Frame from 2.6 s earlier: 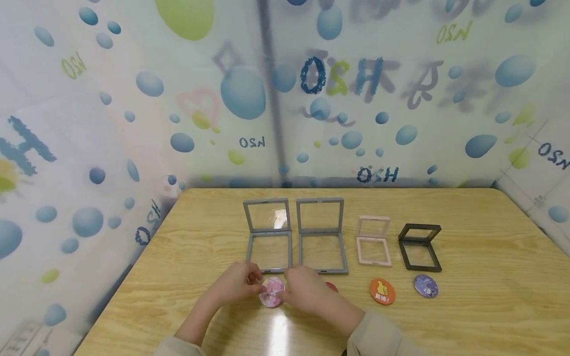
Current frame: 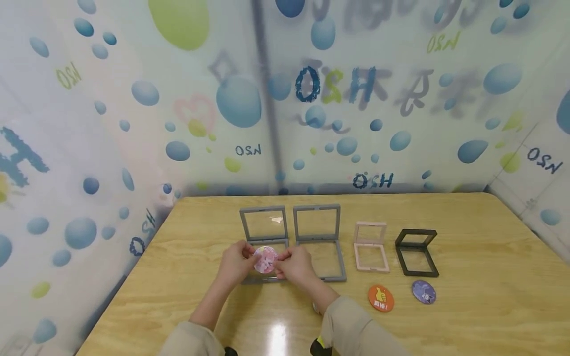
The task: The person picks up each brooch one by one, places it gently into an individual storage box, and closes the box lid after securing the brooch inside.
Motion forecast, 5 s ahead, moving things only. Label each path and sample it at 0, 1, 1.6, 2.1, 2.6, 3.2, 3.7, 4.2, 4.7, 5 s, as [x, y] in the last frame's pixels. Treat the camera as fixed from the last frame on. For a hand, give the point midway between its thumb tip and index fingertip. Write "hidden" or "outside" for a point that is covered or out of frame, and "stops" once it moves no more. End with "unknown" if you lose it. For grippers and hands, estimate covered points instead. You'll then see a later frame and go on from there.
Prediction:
left hand: [252, 255] [255, 256] [255, 257] [255, 259] [255, 260] [255, 260] [241, 244] [236, 223] stops

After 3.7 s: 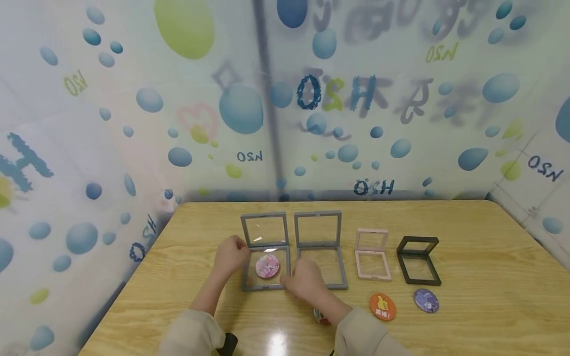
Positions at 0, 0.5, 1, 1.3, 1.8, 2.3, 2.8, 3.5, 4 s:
gray hinged display box: [266, 251] [266, 251] [267, 253] [266, 254] [266, 261] [266, 266] stops
left hand: [241, 250] [237, 228] [239, 224] [239, 227] [243, 238] [244, 247] [247, 260] [248, 266] [249, 267]

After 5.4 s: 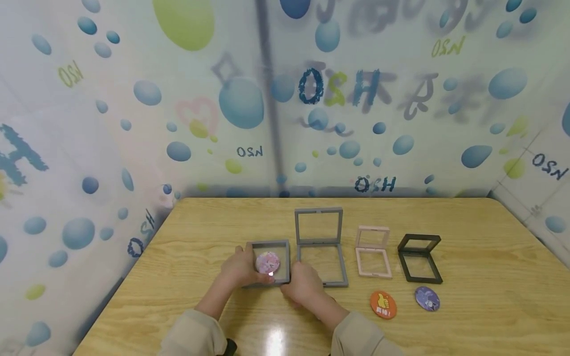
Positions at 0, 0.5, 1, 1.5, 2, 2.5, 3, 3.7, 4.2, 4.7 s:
red patterned round brooch: hidden hidden [325, 310] [325, 310] [325, 310] [326, 308] [325, 307] [321, 277] [321, 264] [321, 262]
left hand: [256, 263] [256, 262] [250, 261] [260, 268] [298, 294] [314, 309] [313, 311] [309, 277] [310, 263] [310, 262]
right hand: [283, 288] [283, 289] [287, 284] [315, 287] [332, 302] [332, 314] [328, 309] [324, 282] [324, 266] [324, 264]

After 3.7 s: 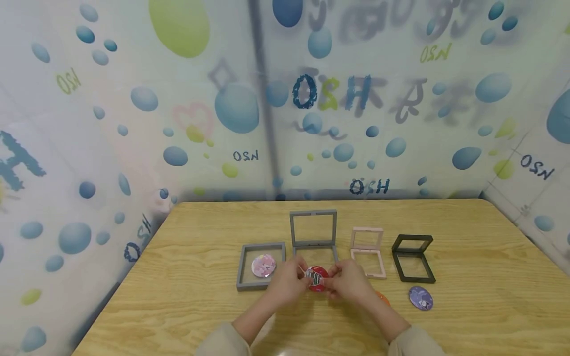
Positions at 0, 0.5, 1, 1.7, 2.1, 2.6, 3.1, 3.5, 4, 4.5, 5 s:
red patterned round brooch: [316, 278] [316, 265] stops
gray hinged display box: [314, 248] [314, 248] [314, 248] [314, 248] [314, 248] [314, 248] [314, 248] [314, 250] [315, 254] [316, 265] [317, 266]
left hand: [304, 278] [305, 265] [305, 263] [305, 264] [306, 264] [307, 265] [288, 239] [290, 223] [295, 228] [296, 244] [298, 258]
right hand: [320, 282] [319, 267] [319, 265] [319, 267] [319, 268] [319, 268] [329, 276] [328, 284] stops

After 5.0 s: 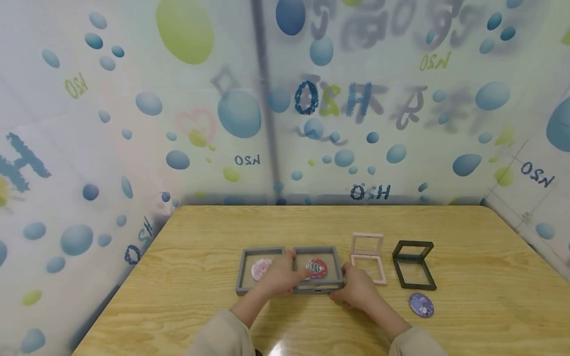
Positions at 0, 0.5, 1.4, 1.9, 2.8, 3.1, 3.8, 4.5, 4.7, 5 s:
orange thumbs-up brooch: [378, 307] [378, 307] [378, 307] [378, 307] [378, 307] [378, 307] [377, 310] [376, 305] [375, 298] [372, 287]
left hand: [299, 262] [305, 277] [308, 270] [307, 275] [310, 274] [334, 292] [366, 318] [360, 301] [359, 296] [358, 286]
right hand: [330, 287] [330, 287] [330, 286] [330, 286] [336, 289] [360, 292] [380, 315] [377, 310] [376, 304] [375, 292]

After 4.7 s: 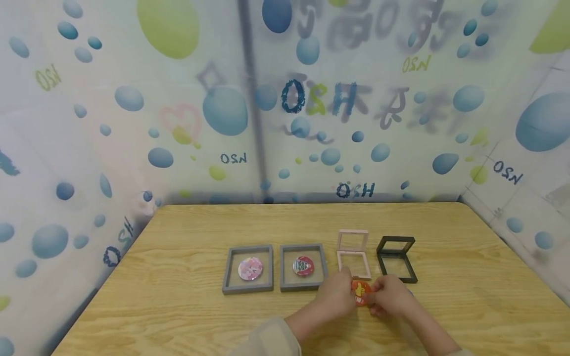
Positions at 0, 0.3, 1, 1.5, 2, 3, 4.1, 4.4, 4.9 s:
orange thumbs-up brooch: [361, 293] [358, 282] [356, 261] stops
left hand: [345, 291] [344, 282] [343, 259] [343, 261] [344, 262] [344, 263] [341, 237] [343, 248] [344, 263]
right hand: [361, 299] [360, 287] [357, 264] [356, 266] [357, 268] [356, 268] [361, 279] stops

